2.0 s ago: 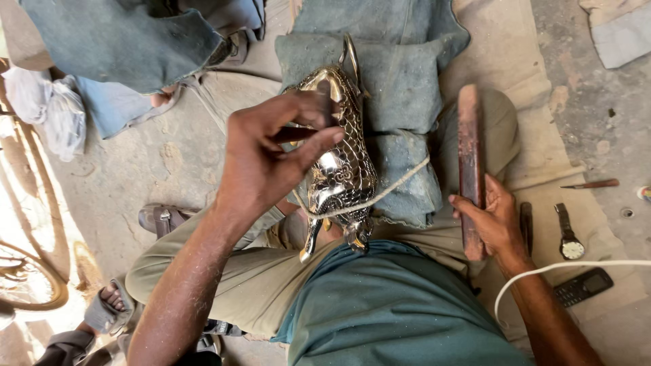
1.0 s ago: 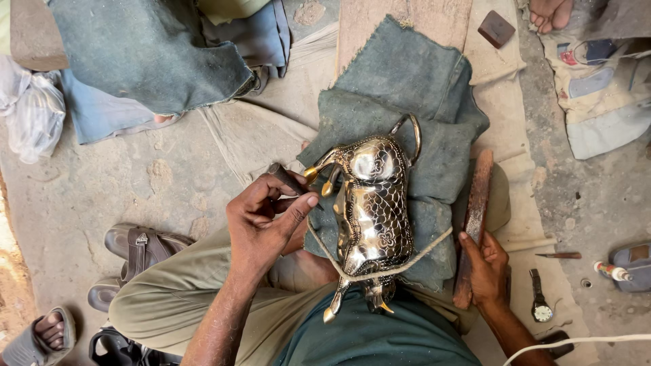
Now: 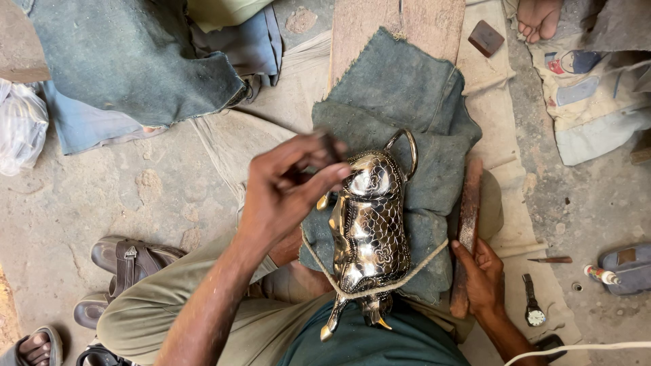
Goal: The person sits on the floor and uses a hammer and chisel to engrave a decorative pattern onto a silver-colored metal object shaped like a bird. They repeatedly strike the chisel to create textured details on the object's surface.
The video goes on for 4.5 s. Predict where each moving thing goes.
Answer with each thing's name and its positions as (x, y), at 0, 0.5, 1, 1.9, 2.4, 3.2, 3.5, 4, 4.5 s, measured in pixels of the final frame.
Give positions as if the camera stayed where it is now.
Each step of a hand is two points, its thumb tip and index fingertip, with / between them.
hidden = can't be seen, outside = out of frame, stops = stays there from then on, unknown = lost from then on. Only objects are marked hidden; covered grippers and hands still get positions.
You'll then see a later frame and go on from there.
dark steel chisel: (328, 150) (392, 118) (365, 183) (389, 262) (393, 260) (401, 264) (402, 262) (404, 262) (383, 253)
wooden mallet stick: (467, 236) (531, 191) (491, 222) (546, 222) (578, 219) (580, 215) (507, 235) (513, 237) (524, 214)
left hand: (342, 175)/(338, 161) (386, 150)/(397, 102) (368, 219)/(371, 180) (385, 285)/(396, 248) (385, 286)/(398, 246) (391, 285)/(407, 250) (390, 282)/(405, 247) (390, 283)/(408, 245) (379, 283)/(383, 246)
right hand: (451, 230)/(453, 215) (484, 228)/(499, 206) (459, 253)/(467, 228) (523, 267)/(532, 249) (526, 265)/(535, 238) (526, 250)/(533, 231) (525, 255)/(520, 233) (538, 247)/(553, 229) (506, 263)/(510, 238)

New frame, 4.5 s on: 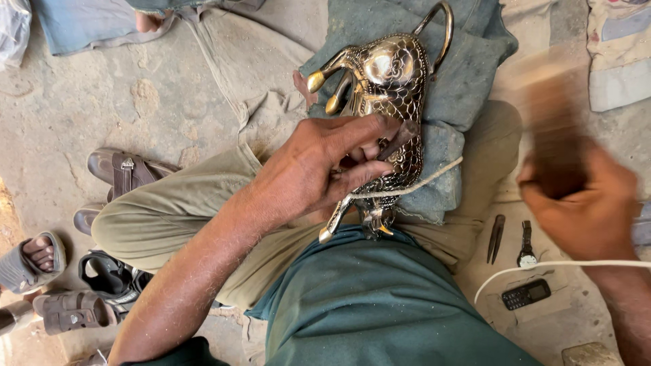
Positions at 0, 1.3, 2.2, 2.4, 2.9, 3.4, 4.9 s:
dark steel chisel: (396, 142) (400, 150) (401, 156) (401, 157) (382, 127) (388, 135) (390, 138)
wooden mallet stick: (552, 127) (605, 106) (592, 122) (627, 140) (625, 156) (546, 108) (568, 93)
left hand: (387, 175)/(397, 135) (390, 176)/(403, 135) (388, 178)/(407, 137) (387, 178)/(408, 142) (380, 161)/(387, 114) (383, 166)/(393, 117) (381, 165)/(392, 121)
right hand: (521, 181)/(531, 154) (546, 156)/(559, 136) (565, 168)/(575, 135) (560, 177)/(578, 143) (566, 160)/(585, 145) (570, 160)/(572, 143) (551, 149)/(566, 128)

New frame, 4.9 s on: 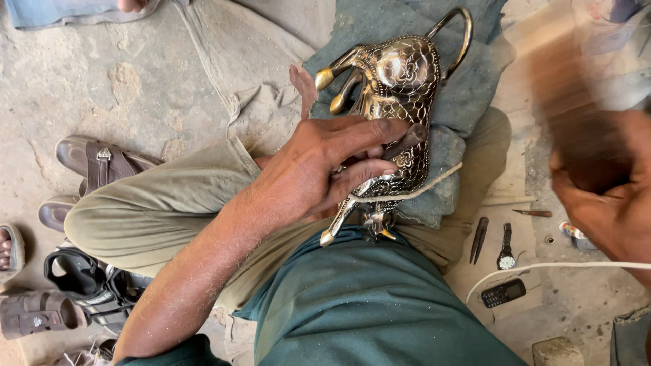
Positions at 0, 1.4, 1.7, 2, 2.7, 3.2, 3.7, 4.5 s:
dark steel chisel: (403, 143) (417, 145) (421, 151) (422, 151) (420, 150) (421, 146) (422, 144) (423, 141)
wooden mallet stick: (568, 107) (630, 142) (528, 151) (615, 167) (563, 151) (546, 143) (589, 136) (558, 136)
left hand: (392, 170)/(406, 127) (401, 172)/(424, 127) (406, 175)/(433, 133) (400, 176)/(427, 135) (403, 172)/(431, 130) (405, 173)/(436, 130) (400, 171)/(430, 127) (401, 167)/(434, 123)
right hand: (548, 160)/(564, 141) (547, 172)/(562, 138) (537, 181)/(545, 155) (536, 173)/(553, 142) (537, 178)/(553, 153) (539, 177)/(545, 147) (543, 168)/(550, 145) (541, 167)/(552, 136)

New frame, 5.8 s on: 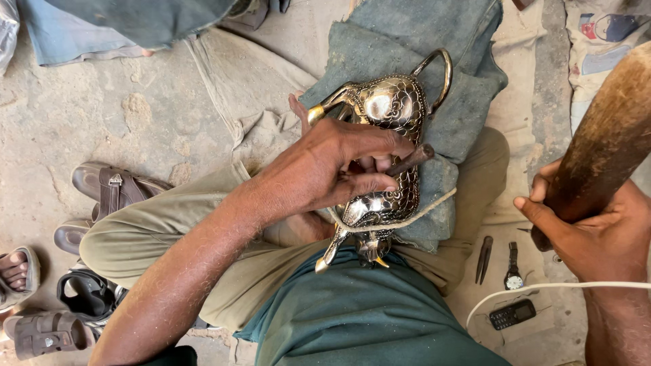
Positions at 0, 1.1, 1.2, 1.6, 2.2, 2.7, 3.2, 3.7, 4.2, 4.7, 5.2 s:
dark steel chisel: (409, 162) (416, 159) (416, 161) (414, 161) (413, 164) (412, 162) (408, 163) (367, 157) (432, 179) (437, 175) (442, 169)
wooden mallet stick: (600, 142) (561, 145) (558, 146) (534, 159) (535, 163) (575, 147) (622, 112) (635, 166) (532, 201) (557, 185) (593, 173)
shiny engraved metal animal figurine: (386, 151) (386, 151) (386, 151) (386, 151) (386, 151) (386, 151) (386, 151) (385, 162) (390, 163) (395, 169) (390, 163)
left hand: (397, 191)/(419, 151) (401, 187)/(421, 144) (399, 189)/(421, 148) (398, 191)/(420, 148) (400, 190)/(421, 145) (396, 190)/(418, 147) (395, 191)/(412, 148) (380, 189)/(382, 152) (422, 204)/(441, 169) (425, 199)/(448, 161) (427, 192)/(444, 158)
right hand: (529, 201)/(543, 183) (551, 192)/(561, 165) (548, 199)/(559, 163) (555, 199)/(564, 162) (567, 198)/(576, 179) (564, 196)/(571, 161) (563, 182)/(576, 144) (529, 222)/(550, 200) (495, 232)/(506, 197) (489, 239)/(505, 214) (519, 222)/(542, 202)

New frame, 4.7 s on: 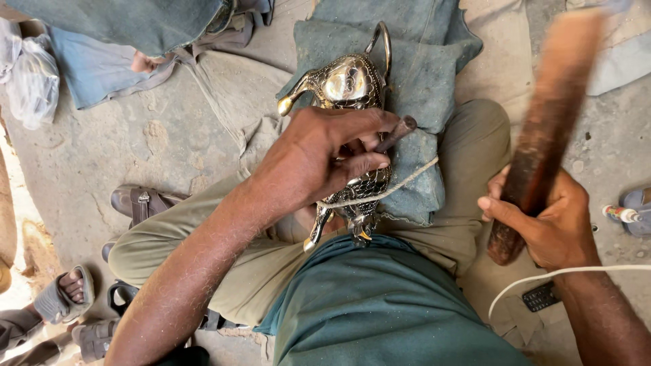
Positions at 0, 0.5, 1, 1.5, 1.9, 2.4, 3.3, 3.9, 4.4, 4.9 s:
dark steel chisel: (394, 136) (405, 132) (414, 132) (413, 137) (413, 131) (415, 137) (416, 133) (419, 122) (410, 128) (412, 128)
wooden mallet stick: (546, 135) (581, 115) (569, 144) (523, 124) (517, 122) (501, 129) (553, 100) (582, 122) (539, 108) (529, 110)
left hand: (387, 162)/(401, 121) (394, 158)/(405, 121) (400, 160)/(414, 124) (399, 162)/(412, 125) (402, 163)/(415, 120) (398, 166)/(417, 127) (401, 164)/(417, 126) (410, 153)/(420, 113) (398, 156)/(408, 117) (400, 156)/(411, 118)
right hand: (483, 203)/(497, 176) (511, 181)/(532, 155) (497, 192)/(511, 181) (502, 182)/(511, 163) (502, 180)/(508, 154) (498, 181)/(503, 157) (500, 173)/(507, 145) (520, 165)/(540, 140) (513, 163)/(526, 140) (501, 169)/(512, 147)

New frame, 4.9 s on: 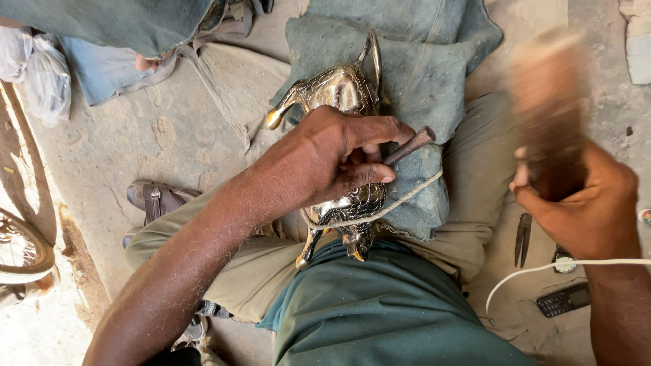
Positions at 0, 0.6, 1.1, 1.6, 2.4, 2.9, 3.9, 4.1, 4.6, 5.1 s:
wooden mallet stick: (550, 117) (566, 109) (503, 137) (518, 126) (577, 101) (586, 108) (498, 139) (574, 103) (605, 110) (587, 123)
right hand: (513, 181)/(527, 158) (511, 182)/(520, 152) (512, 183)/(517, 154) (518, 186)/(523, 155) (509, 181)/(516, 151) (515, 174)/(521, 149) (512, 185)/(513, 153) (520, 176)/(530, 151) (521, 173)/(534, 144) (527, 182)/(539, 161)

